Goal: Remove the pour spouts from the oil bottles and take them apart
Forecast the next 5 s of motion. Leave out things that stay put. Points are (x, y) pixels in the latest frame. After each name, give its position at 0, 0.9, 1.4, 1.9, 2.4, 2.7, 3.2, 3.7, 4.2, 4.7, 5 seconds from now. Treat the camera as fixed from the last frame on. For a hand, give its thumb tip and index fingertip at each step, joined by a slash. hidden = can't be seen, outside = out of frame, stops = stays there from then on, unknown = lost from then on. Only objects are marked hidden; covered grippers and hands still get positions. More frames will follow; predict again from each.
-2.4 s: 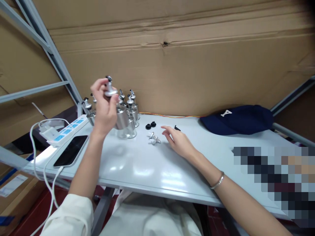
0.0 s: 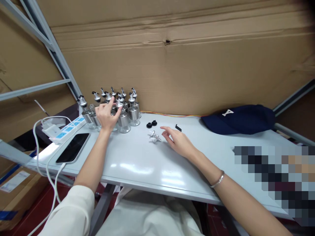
glass oil bottle with steel sleeve: (90, 117) (75, 111) (135, 121) (131, 123) (129, 122) (129, 122) (129, 122) (131, 122) (136, 134) (158, 152) (163, 157)
glass oil bottle with steel sleeve: (99, 119) (95, 118) (95, 118) (95, 118) (90, 119) (93, 117) stops
glass oil bottle with steel sleeve: (112, 122) (106, 118) stops
silver pour spout body: (83, 102) (59, 87) (134, 105) (128, 105) (127, 106) (127, 106) (127, 106) (128, 106) (134, 116) (160, 131) (166, 136)
black spout lever: (80, 97) (50, 80) (133, 99) (129, 100) (126, 101) (126, 101) (126, 101) (126, 102) (134, 110) (162, 124) (169, 127)
left hand: (117, 107)/(112, 97) (71, 93)/(58, 86) (136, 109)/(132, 103) (130, 109)/(126, 105) (89, 110)/(82, 107) (96, 113)/(89, 111) (100, 108)/(92, 103) (133, 111)/(120, 99) (137, 124)/(139, 118) (161, 139)/(169, 133) (168, 141)/(176, 134)

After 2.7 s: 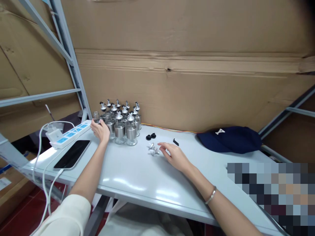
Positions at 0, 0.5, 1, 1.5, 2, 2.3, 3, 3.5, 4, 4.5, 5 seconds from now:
glass oil bottle with steel sleeve: (131, 133) (131, 133) (133, 133) (137, 144) (158, 163) (162, 168) (161, 173) (161, 175) (162, 171) (150, 159) (132, 135)
silver pour spout body: (130, 117) (130, 117) (132, 117) (137, 127) (161, 143) (165, 148) (168, 151) (170, 153) (171, 148) (178, 142) (177, 139)
black spout lever: (130, 113) (130, 113) (130, 113) (137, 121) (163, 136) (169, 140) (171, 146) (176, 145) (175, 139) (178, 135) (177, 132)
black ribbed rubber stopper: hidden hidden hidden hidden hidden hidden hidden hidden (168, 151) (177, 144) (176, 142)
left hand: (101, 121)/(94, 119) (106, 117)/(100, 111) (136, 122)/(127, 111) (140, 135)/(141, 130) (162, 150)/(169, 145) (168, 152)/(175, 147) (169, 155)/(172, 151) (171, 158)/(178, 147) (168, 157)/(173, 148) (153, 146)/(156, 142) (133, 121)/(132, 119)
right hand: (163, 149)/(158, 146) (164, 148)/(158, 145) (165, 147)/(159, 144) (168, 145)/(162, 142) (165, 145)/(159, 141) (167, 143)/(159, 144) (169, 148)/(163, 147) (175, 148)/(165, 150) (175, 139)/(167, 146) (180, 134)/(176, 138) (178, 132)/(175, 136)

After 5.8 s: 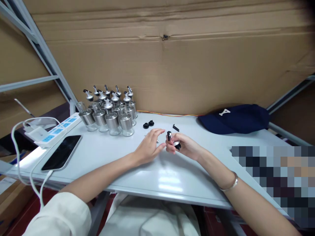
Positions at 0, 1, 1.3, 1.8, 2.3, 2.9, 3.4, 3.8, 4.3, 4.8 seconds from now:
silver pour spout body: (174, 142) (166, 152) (161, 153) (160, 145) (158, 149) (158, 151) (160, 157) (160, 160) stops
black spout lever: (169, 136) (166, 147) (163, 147) (165, 141) (161, 145) (161, 146) (162, 152) (162, 156) (162, 156) (160, 153)
black ribbed rubber stopper: (178, 147) (170, 159) (160, 159) (157, 150) hidden hidden hidden hidden hidden hidden
left hand: (165, 145)/(164, 133) (163, 155)/(166, 141) (161, 152)/(165, 141) (165, 154)/(164, 131) (161, 153)/(160, 147) (166, 156)/(158, 151) (166, 163)/(154, 163) (165, 167)/(152, 165) (165, 168)/(153, 167) (166, 170)/(154, 167)
right hand: (169, 141)/(173, 146) (161, 151)/(162, 152) (158, 149)/(157, 151) (162, 144)/(159, 136) (160, 149)/(159, 149) (160, 150)/(159, 142) (158, 155)/(160, 148) (156, 160)/(162, 153) (157, 157)/(164, 154) (160, 147)/(166, 158)

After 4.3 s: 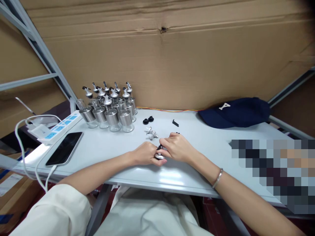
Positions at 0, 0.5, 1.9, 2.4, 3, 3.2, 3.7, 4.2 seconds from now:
silver pour spout body: (160, 155) (160, 155) (162, 157) (162, 156) (162, 157) (162, 155) (161, 141) (161, 146)
black spout lever: (159, 147) (157, 145) (179, 126) (177, 126) (175, 124) stops
small black spout tip: hidden hidden (164, 148) (164, 148) (164, 148) (165, 147) (165, 134) (163, 136)
left hand: (165, 161)/(153, 160) (166, 163)/(154, 160) (165, 165)/(155, 160) (166, 165)/(157, 158) (167, 166)/(159, 158) (167, 163)/(162, 153) (165, 147)/(162, 146) (165, 151)/(160, 147)
right hand: (156, 150)/(163, 147) (159, 141)/(165, 151) (182, 124)/(181, 126) (181, 128)/(179, 127) (179, 127)/(176, 127) (177, 128)/(173, 128) (166, 131)/(166, 138) (162, 134)/(170, 144)

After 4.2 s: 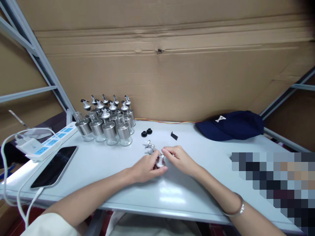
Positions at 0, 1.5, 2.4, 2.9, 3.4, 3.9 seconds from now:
silver pour spout body: (160, 162) (161, 166) (165, 155) (164, 155) (164, 153) (175, 151)
small black spout tip: (163, 151) (179, 148) hidden hidden hidden hidden
black ribbed rubber stopper: hidden (157, 169) (160, 154) (160, 153) (160, 151) (154, 140)
left hand: (166, 169)/(160, 163) (165, 175)/(161, 167) (161, 159)/(159, 154) (160, 152)/(158, 152) (161, 154)/(157, 148) (154, 132)/(151, 147)
right hand: (162, 149)/(170, 160) (184, 149)/(178, 147) (165, 149)/(173, 163) (164, 152)/(170, 163) (164, 155)/(171, 162) (178, 148)/(175, 149)

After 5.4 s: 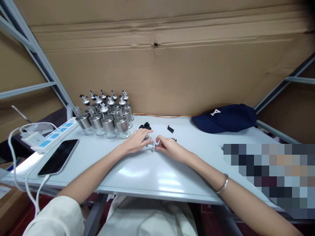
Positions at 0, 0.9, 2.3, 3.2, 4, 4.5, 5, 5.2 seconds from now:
glass oil bottle with steel sleeve: (122, 126) (122, 126) (122, 126) (115, 116) (111, 122) (108, 124) stops
glass oil bottle with steel sleeve: (109, 126) (109, 126) (132, 124) (124, 126) (124, 129) (125, 131) stops
silver pour spout with black lever: (104, 108) (104, 108) (129, 103) (122, 109) (120, 110) (121, 111) (122, 110) (124, 107)
left hand: (152, 140)/(153, 132) (144, 134)/(146, 121) (121, 90)/(129, 97) (116, 99)/(118, 102) (125, 112)/(124, 111) stops
right hand: (157, 148)/(156, 146) (162, 148)/(162, 150) (166, 141)/(163, 142) (165, 141)/(162, 143) (118, 109)/(118, 108) (120, 109)/(117, 112) (120, 104)/(119, 108) (123, 100)/(119, 108)

